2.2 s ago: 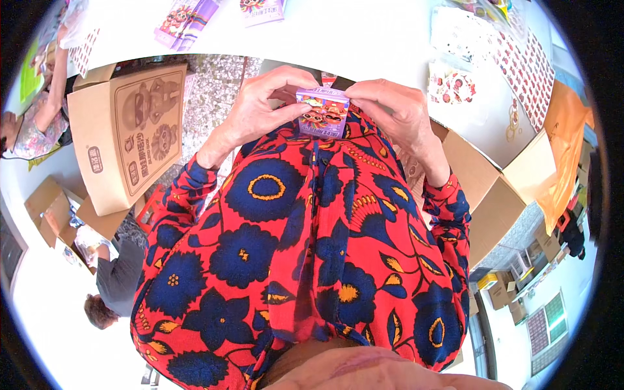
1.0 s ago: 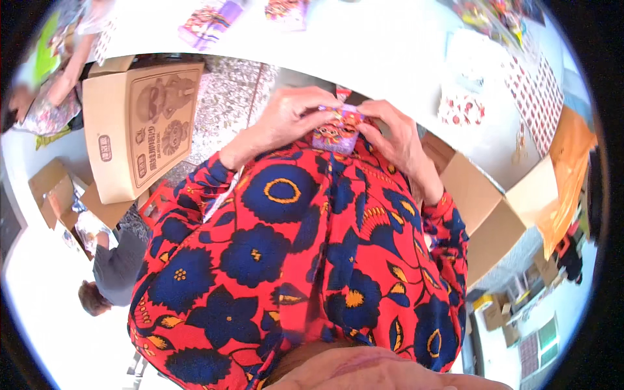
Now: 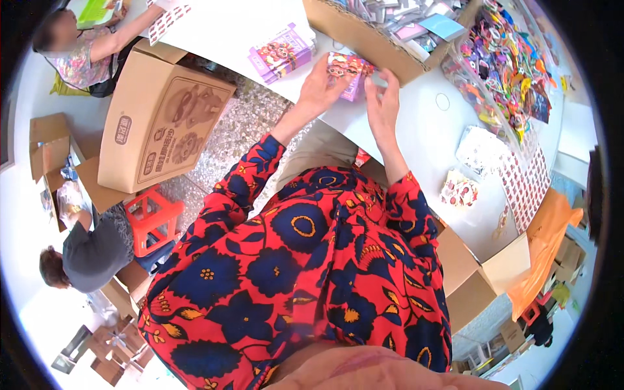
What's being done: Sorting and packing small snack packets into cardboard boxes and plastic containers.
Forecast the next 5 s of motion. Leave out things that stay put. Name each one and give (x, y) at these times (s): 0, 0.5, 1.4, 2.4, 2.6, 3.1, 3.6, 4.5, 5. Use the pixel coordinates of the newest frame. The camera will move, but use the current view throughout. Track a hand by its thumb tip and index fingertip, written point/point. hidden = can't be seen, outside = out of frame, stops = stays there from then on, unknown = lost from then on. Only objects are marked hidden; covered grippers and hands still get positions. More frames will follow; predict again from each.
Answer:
purple cartoon box: (347, 74) (342, 61) stops
purple cartoon box: (279, 53) (272, 51) (313, 40) (400, 107) (411, 112) (414, 114) (413, 117) (406, 110) (407, 122)
left hand: (350, 79)/(333, 57) (332, 52)/(312, 21) (325, 62)/(301, 18) (410, 114)/(402, 72) (410, 125)/(411, 71) (403, 126)/(412, 73) (406, 129)/(414, 73) (404, 120)/(409, 72) (415, 125)/(409, 80)
right hand: (368, 79)/(380, 71) (361, 85)/(362, 77) (384, 107)/(385, 91) (406, 111)/(423, 90) (430, 112)/(455, 70) (442, 118)/(432, 91) (430, 113)/(428, 90) (433, 115)/(429, 103) (423, 119)/(427, 100)

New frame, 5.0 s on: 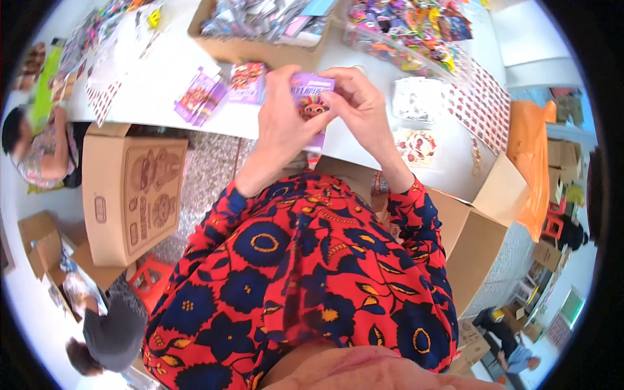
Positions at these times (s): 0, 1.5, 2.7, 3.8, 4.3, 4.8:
purple cartoon box: (312, 105) (269, 94) (306, 98) (329, 112) (327, 112) (334, 112)
silver-blue foil packet: hidden (318, 8) (321, 69) (331, 97) (328, 99) (334, 100)
left hand: (322, 105)/(295, 69) (283, 108)/(282, 89) (315, 111)/(312, 89) (340, 129)/(340, 110) stops
right hand: (324, 95)/(321, 77) (349, 4)/outside (357, 58)/(342, 45) (422, 37)/(420, 19) (395, 33)/(383, 30) (408, 23)/(413, 23)

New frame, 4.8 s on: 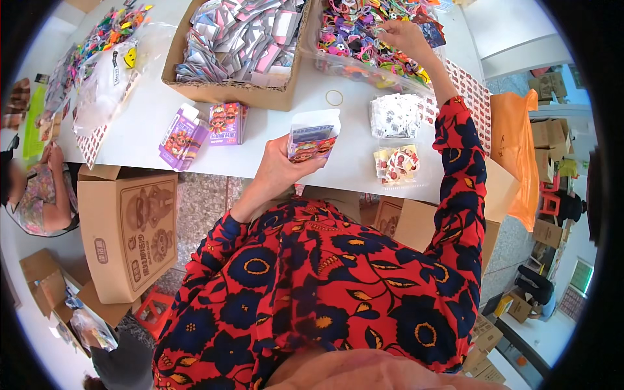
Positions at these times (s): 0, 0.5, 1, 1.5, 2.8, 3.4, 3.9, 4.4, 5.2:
purple cartoon box: (313, 145) (308, 144) (314, 145) (314, 146) (314, 140) (318, 141) (316, 143) (313, 139) (308, 133)
silver-blue foil packet: (312, 133) (308, 131) (314, 133) (315, 132) (313, 127) (314, 126) (309, 128) (308, 125) (307, 121)
pale green plastic trinket: hidden hidden (388, 24) (419, 32) hidden (329, 114) hidden hidden hidden
right hand: (380, 37)/(385, 36) (342, 44)/(347, 42) (386, 25)/(387, 21) (414, 36)/(416, 37) (408, 5)/(411, 16) (330, 118)/(333, 124) (331, 147)/(319, 125) (388, 27)/(388, 22) (391, 30)/(392, 28)

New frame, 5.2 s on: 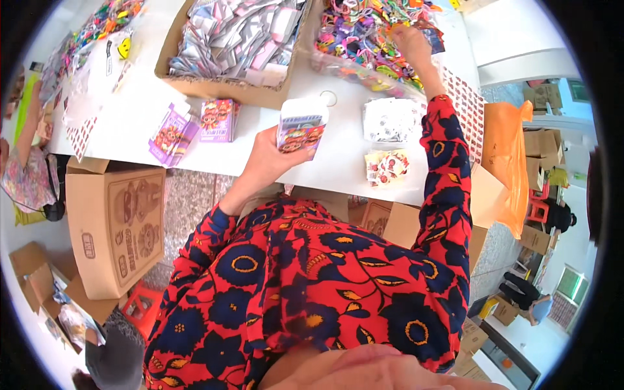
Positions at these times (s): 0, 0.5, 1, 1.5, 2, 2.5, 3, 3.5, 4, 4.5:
purple cartoon box: (301, 134) (285, 130) (294, 126) (292, 128) (287, 130) (295, 126) (288, 122) (287, 123) (283, 132) (290, 139)
silver-blue foil packet: (301, 121) (285, 117) (296, 111) hidden hidden hidden hidden (288, 106) (284, 116) (292, 123)
small clear plastic packet: hidden hidden (319, 83) (295, 115) (272, 108) (288, 103) (315, 72) (304, 89) hidden hidden
left hand: (310, 153)/(309, 135) (298, 149)/(293, 130) (303, 147)/(301, 133) (300, 149)/(294, 136) (302, 148)/(298, 138) (305, 146)/(301, 135) (301, 141)/(298, 130) (304, 142)/(302, 126) (297, 148)/(296, 134) (301, 156)/(300, 139)
right hand: (392, 33)/(392, 31) (384, 27)/(386, 28) (332, 61)/(329, 55) (295, 97)/(290, 92) (305, 114)/(292, 111) (297, 108)/(273, 97) (335, 88)/(321, 68) (336, 103)/(324, 98) (388, 18)/(386, 20) (394, 26)/(391, 22)

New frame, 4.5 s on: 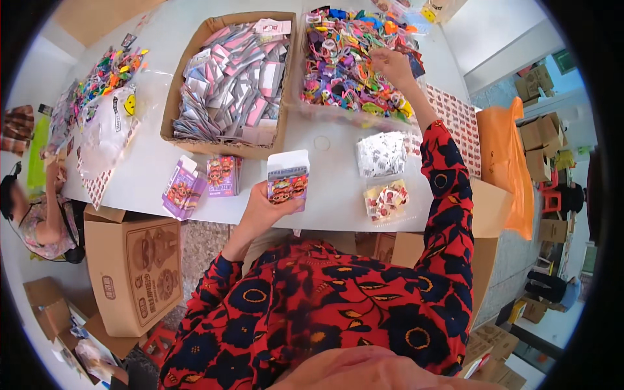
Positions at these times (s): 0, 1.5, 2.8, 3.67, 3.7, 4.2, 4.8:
purple cartoon box: (288, 187) (301, 186) (281, 195) (306, 205) (306, 205) (323, 203) (339, 205)
silver-blue foil packet: (288, 173) (298, 173) (279, 185) (305, 191) (305, 191) (324, 190) (346, 194)
black-and-white sticker packet: hidden hidden hidden hidden hidden (396, 160) (368, 194)
left hand: (299, 202)/(298, 186) (311, 202)/(306, 183) (295, 206)/(291, 186) (318, 214)/(314, 198) (318, 214)/(314, 198) (329, 215)/(326, 198) (343, 219)/(341, 203)
right hand: (372, 58)/(369, 54) (337, 175)/(317, 169) (390, 151)/(382, 138) (382, 163)/(383, 162) (382, 163)/(383, 162) (400, 158)/(400, 156) (375, 189)/(372, 185)

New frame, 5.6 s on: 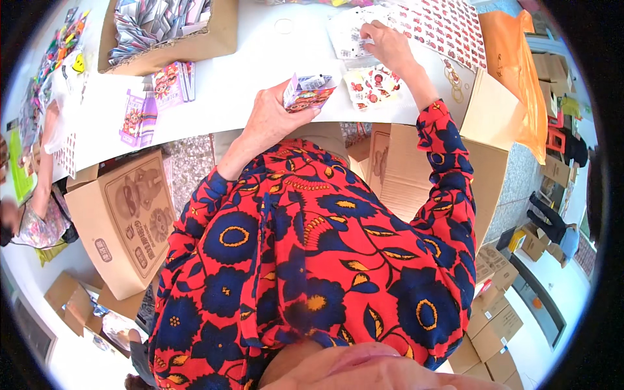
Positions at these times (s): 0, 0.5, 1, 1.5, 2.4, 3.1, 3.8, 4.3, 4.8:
purple cartoon box: (310, 95) (309, 94) (324, 95) (310, 93) hidden (311, 96) (293, 91) (275, 86) (251, 85)
silver-blue foil packet: hidden hidden hidden (306, 79) hidden (313, 83) (291, 72) (271, 63) (245, 64)
black-and-white sticker packet: (357, 41) (358, 42) (343, 70) (317, 77) hidden hidden hidden hidden hidden
red cartoon sticker packet: hidden hidden hidden (378, 80) (378, 79) (370, 61) hidden hidden hidden
left hand: (315, 111)/(310, 92) (316, 112)/(309, 93) (329, 112)/(326, 93) (322, 109)/(318, 90) unknown
right hand: (365, 43)/(364, 37) (365, 45)/(366, 41) (355, 75)/(354, 67) (384, 78)/(383, 67) (381, 80)/(383, 74) (387, 61)/(387, 57) (322, 99)/(305, 79) (305, 85)/(300, 37) (270, 90)/(266, 52)

